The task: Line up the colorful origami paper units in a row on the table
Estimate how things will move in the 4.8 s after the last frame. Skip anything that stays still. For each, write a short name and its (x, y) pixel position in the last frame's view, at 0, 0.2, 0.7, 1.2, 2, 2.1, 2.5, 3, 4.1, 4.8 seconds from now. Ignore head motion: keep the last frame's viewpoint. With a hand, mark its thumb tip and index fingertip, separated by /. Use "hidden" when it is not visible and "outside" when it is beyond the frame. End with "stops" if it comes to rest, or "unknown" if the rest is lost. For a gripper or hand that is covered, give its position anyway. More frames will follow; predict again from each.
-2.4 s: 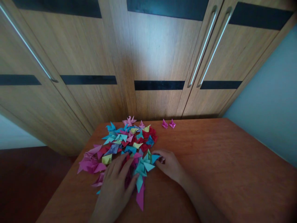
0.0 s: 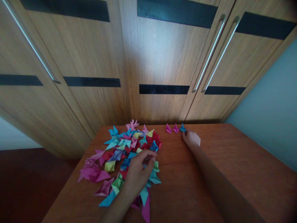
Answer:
right hand: (183, 133)/(185, 133) (182, 133)/(184, 134) (182, 132)/(183, 133) (179, 135)/(182, 137) (174, 132)/(177, 133) (174, 132)/(177, 133) (174, 131)/(177, 131) (172, 133)/(175, 134) (174, 136)/(177, 138) (181, 131)/(184, 132)

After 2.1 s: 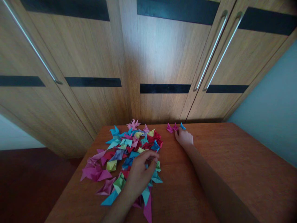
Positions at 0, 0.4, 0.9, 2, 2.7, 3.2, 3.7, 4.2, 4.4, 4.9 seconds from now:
light turquoise origami unit: hidden hidden hidden hidden hidden hidden (149, 177) (149, 177) (153, 177) (144, 169)
flat magenta folded paper strip: (148, 209) (148, 209) (148, 209) (148, 209) (148, 209) (148, 209) (148, 209) (153, 203) stops
left hand: (156, 159)/(160, 159) (156, 159)/(160, 159) (156, 159)/(160, 159) (156, 159)/(160, 159) (156, 161)/(161, 160) (148, 155)/(152, 152) (134, 213)/(139, 178) (144, 187)/(147, 170) (146, 181)/(150, 170) (141, 159)/(141, 155)
right hand: (175, 131)/(178, 132) (175, 130)/(178, 130) (174, 133)/(176, 133) (175, 135)/(179, 138) (182, 131)/(186, 131) (181, 133)/(186, 134) (172, 156)/(171, 153) (159, 175)/(153, 160) (158, 175)/(151, 168) (160, 168)/(158, 171)

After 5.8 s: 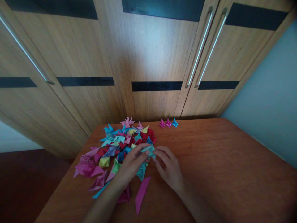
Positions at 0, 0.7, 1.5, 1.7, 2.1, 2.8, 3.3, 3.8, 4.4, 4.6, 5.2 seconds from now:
light turquoise origami unit: (149, 151) (149, 159) (182, 125) stops
light turquoise origami unit: (142, 172) (142, 172) (142, 172) (142, 172) (142, 172) (142, 172) (138, 163) (132, 148) (143, 157) (143, 158) (188, 128)
left hand: (150, 151)/(152, 146) (148, 154)/(152, 151) (141, 153)/(144, 147) (141, 153)/(144, 148) (141, 153)/(144, 148) (144, 179)/(148, 154) (140, 165)/(147, 152) (135, 152)/(138, 142) (145, 161)/(148, 146) (146, 160)/(149, 147) (143, 159)/(147, 151)
right hand: (156, 160)/(152, 153) (153, 163)/(150, 160) (183, 128)/(185, 130) (182, 126)/(184, 128) (182, 126)/(186, 126) (178, 140)/(179, 139) (171, 145)/(169, 143) (171, 145)/(168, 144) (152, 160)/(148, 154) (152, 159)/(149, 160) (192, 133)/(192, 134)

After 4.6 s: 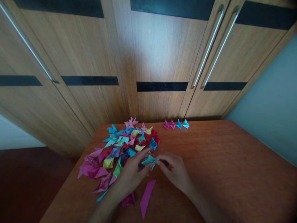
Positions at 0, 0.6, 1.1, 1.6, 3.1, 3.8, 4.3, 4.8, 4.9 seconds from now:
light turquoise origami unit: (150, 161) (194, 130) (194, 126) stops
flat blue folded paper strip: (102, 196) (102, 196) (102, 196) (102, 196) (111, 191) (123, 193) (119, 196) stops
left hand: (152, 163)/(155, 149) (149, 161)/(153, 153) (150, 162)/(156, 158) (150, 164)/(157, 159) (109, 192)/(104, 171) (123, 173)/(125, 163) unknown
right hand: (158, 162)/(155, 163) (197, 135)/(198, 136) (196, 129)/(198, 131) (195, 127)/(197, 129) (168, 159)/(165, 146) (162, 160)/(157, 146) (165, 157)/(161, 145) (186, 139)/(184, 135) (186, 139)/(183, 136)

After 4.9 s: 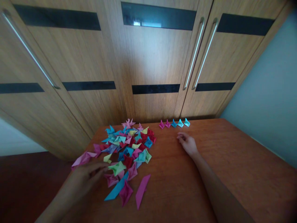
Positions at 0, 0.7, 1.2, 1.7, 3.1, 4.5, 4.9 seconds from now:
light green origami unit: (117, 167) (173, 134) (177, 134) (197, 122) (193, 122) stops
left hand: (106, 169)/(111, 167) (168, 134)/(167, 130) (171, 135)/(170, 134) (144, 156)/(149, 156) (137, 157)/(142, 156) (121, 160)/(130, 157) (122, 158)/(127, 157)
right hand: (180, 137)/(178, 134) (180, 135)/(179, 131) (183, 133)/(182, 133) (199, 124)/(200, 126) (196, 124)/(197, 125) (182, 136)/(183, 131) (182, 136)/(182, 132)

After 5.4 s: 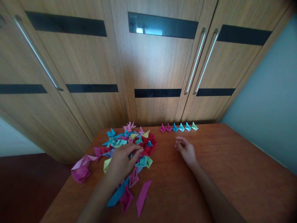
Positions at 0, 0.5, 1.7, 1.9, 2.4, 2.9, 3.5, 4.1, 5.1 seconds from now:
red origami unit: (146, 151) (154, 155) (201, 128) (200, 127) stops
pink origami unit: hidden hidden (139, 155) (139, 155) (139, 155) (139, 155) (139, 155) (139, 154) (147, 163)
left hand: (142, 151)/(142, 152) (148, 154)/(150, 155) (144, 161)/(148, 157) (144, 162)/(149, 157) (144, 162)/(148, 157) (128, 150)/(129, 145) (137, 160)/(140, 157) (134, 152)/(137, 150) (145, 155)/(147, 155)
right hand: (177, 142)/(176, 139) (160, 155)/(159, 155) (204, 131)/(205, 133) (203, 130)/(205, 131) (203, 130)/(205, 130) (205, 131)/(211, 128) (190, 137)/(194, 134) (181, 139)/(183, 136) (151, 159)/(149, 160)

